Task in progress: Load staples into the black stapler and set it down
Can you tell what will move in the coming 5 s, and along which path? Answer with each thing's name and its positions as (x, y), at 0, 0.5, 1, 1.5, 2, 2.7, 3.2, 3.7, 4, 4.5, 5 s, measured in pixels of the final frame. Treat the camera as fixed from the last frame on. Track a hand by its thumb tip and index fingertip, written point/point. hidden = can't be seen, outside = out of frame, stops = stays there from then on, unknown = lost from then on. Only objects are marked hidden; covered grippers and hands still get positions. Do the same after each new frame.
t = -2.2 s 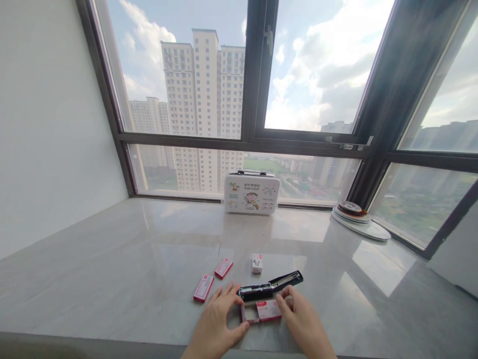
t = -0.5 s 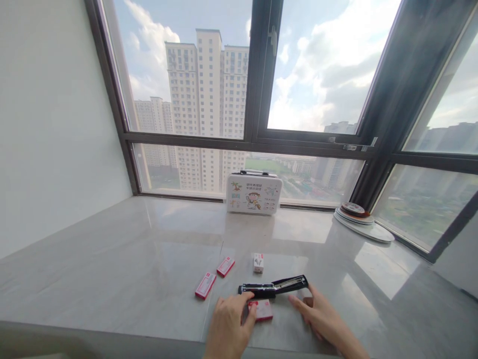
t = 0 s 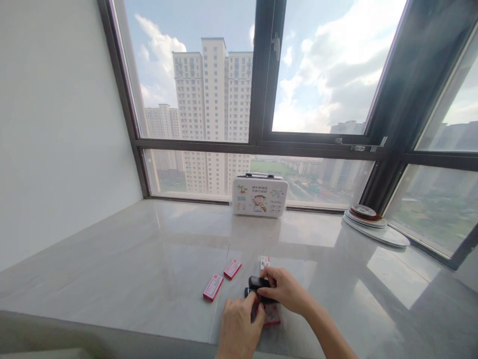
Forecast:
black stapler: (261, 289) (270, 287) (270, 286) (286, 297) (278, 284) (218, 273) stops
pink staple box: (271, 314) (235, 298) (227, 292) hidden hidden hidden hidden hidden (203, 285) stops
pink staple box: (232, 268) (232, 268) (232, 268) (243, 262) (254, 265) (203, 261) (202, 259) (201, 262) stops
small white box: (264, 263) (264, 263) (264, 263) (264, 263) (265, 268) (210, 260) stops
left hand: (259, 306)/(260, 307) (239, 301)/(236, 300) (228, 294)/(231, 269) (256, 286)/(254, 262) (266, 285)/(268, 267) (208, 276)/(215, 261) (206, 273)/(214, 258) (214, 273)/(220, 258) (261, 291)/(261, 273) unknown
right hand: (261, 291)/(264, 285) (272, 286)/(275, 282) (272, 285)/(275, 282) (281, 287)/(288, 297) (278, 276)/(276, 287) (217, 274)/(215, 264) (216, 271)/(214, 263) (280, 281)/(278, 268) (278, 293)/(276, 274) (276, 295)/(274, 275) unknown

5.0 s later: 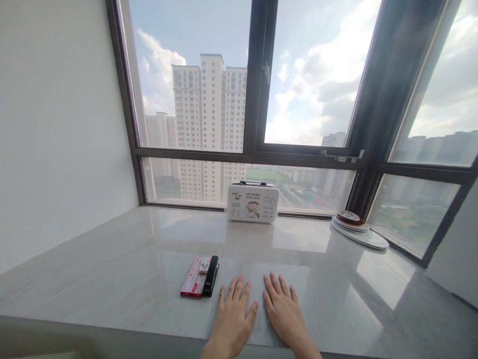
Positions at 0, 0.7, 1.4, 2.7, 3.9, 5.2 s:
left hand: (256, 305)/(253, 283) (249, 302)/(253, 294) (247, 303)/(253, 298) (246, 300)/(251, 303) (246, 302)/(250, 305) (247, 303)/(250, 308)

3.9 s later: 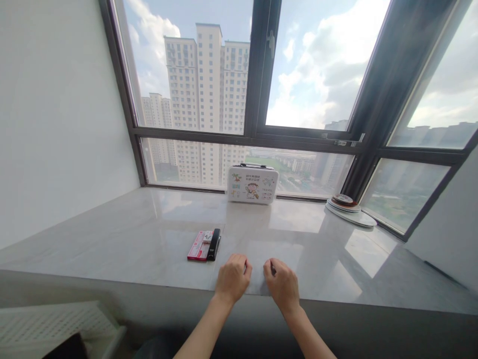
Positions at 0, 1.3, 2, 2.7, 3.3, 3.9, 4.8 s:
left hand: (246, 262)/(250, 264) (247, 263)/(250, 266) (245, 265)/(250, 265) (242, 264)/(248, 268) (242, 264)/(248, 267) (243, 264)/(248, 267) (248, 276)/(256, 257)
right hand: (271, 263)/(269, 273) (268, 265)/(262, 258) (267, 267)/(262, 256) (267, 265)/(261, 256) (267, 264)/(262, 256) (268, 265)/(262, 257) (231, 244)/(237, 231)

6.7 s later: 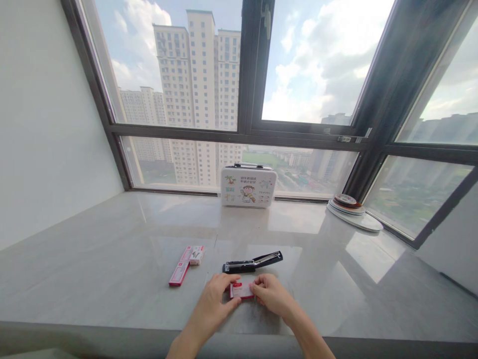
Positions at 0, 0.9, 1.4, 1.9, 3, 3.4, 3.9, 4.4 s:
pink staple box: (242, 289) (242, 290) (248, 288) (254, 288) (242, 291) stops
silver strip of staples: hidden hidden hidden (259, 286) hidden hidden (236, 274) (235, 273)
left hand: (238, 297)/(242, 280) (237, 298)/(238, 279) (236, 299)/(238, 280) (239, 283)/(240, 282) (235, 283)/(234, 276) (234, 277)/(234, 271) (232, 278)/(236, 278) (231, 278)/(234, 282)
right hand: (249, 282)/(253, 291) (250, 288)/(244, 291) (252, 274)/(249, 279) (264, 298)/(258, 283) (244, 276)/(240, 265) (243, 273)/(241, 275) (243, 275)/(241, 280) (239, 274)/(240, 277)

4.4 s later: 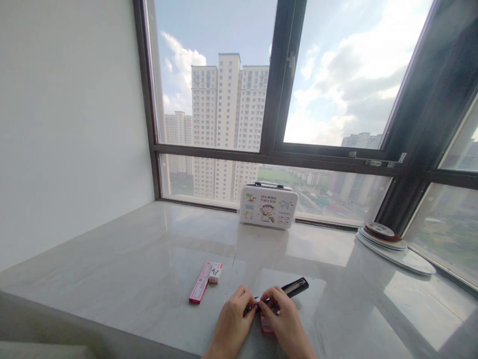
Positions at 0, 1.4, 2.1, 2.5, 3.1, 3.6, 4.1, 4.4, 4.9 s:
black stapler: (278, 295) (276, 294) (278, 297) (268, 297) (279, 299) (302, 318) (274, 313) stops
left hand: (253, 305)/(256, 310) (255, 303)/(255, 299) (256, 310)/(255, 298) (256, 310)/(255, 300) (250, 311)/(261, 290) (253, 333)/(261, 308) (257, 340)/(260, 296) (256, 342)/(259, 296) (260, 347)/(261, 298)
right hand: (262, 301)/(263, 305) (262, 294)/(262, 292) (298, 297)/(298, 306) (268, 287)/(271, 289) (279, 297)/(278, 293) (301, 305)/(292, 304) (275, 303)/(269, 295) stops

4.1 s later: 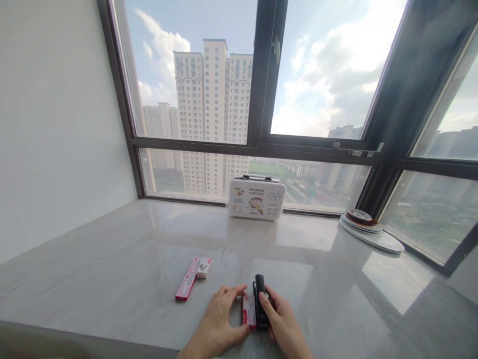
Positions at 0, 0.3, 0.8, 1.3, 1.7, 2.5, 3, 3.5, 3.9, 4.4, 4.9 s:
pink staple box: (249, 310) (249, 311) (248, 312) (248, 321) stops
pink staple box: (184, 288) (184, 288) (184, 288) (183, 293) (211, 315) (250, 314) (250, 314) (250, 314) (250, 314) (250, 314) (249, 320)
pink staple box: (193, 266) (193, 266) (193, 266) (193, 266) (193, 266) (196, 265) (193, 304) (249, 308) stops
small white box: (203, 267) (203, 267) (203, 267) (203, 267) (203, 267) (203, 267) (203, 267) (203, 267) (203, 267) (212, 270) (249, 284)
left hand: (243, 330)/(247, 288) (243, 331)/(246, 287) (247, 336)/(248, 289) (184, 300)/(184, 282) (210, 330)/(210, 303) (211, 269)/(217, 268) (193, 314)/(192, 300) (253, 335)/(255, 293) (261, 346)/(256, 291) (215, 261)/(207, 277) (251, 276)/(245, 297)
right hand: (261, 293)/(256, 285) (262, 293)/(258, 285) (263, 295)/(259, 287) (263, 295)/(261, 289) (263, 295)/(261, 288) (265, 294)/(262, 287) (268, 299)/(267, 291) (258, 338)/(256, 299) (257, 334)/(251, 301) (259, 337)/(256, 298) (257, 332)/(251, 304)

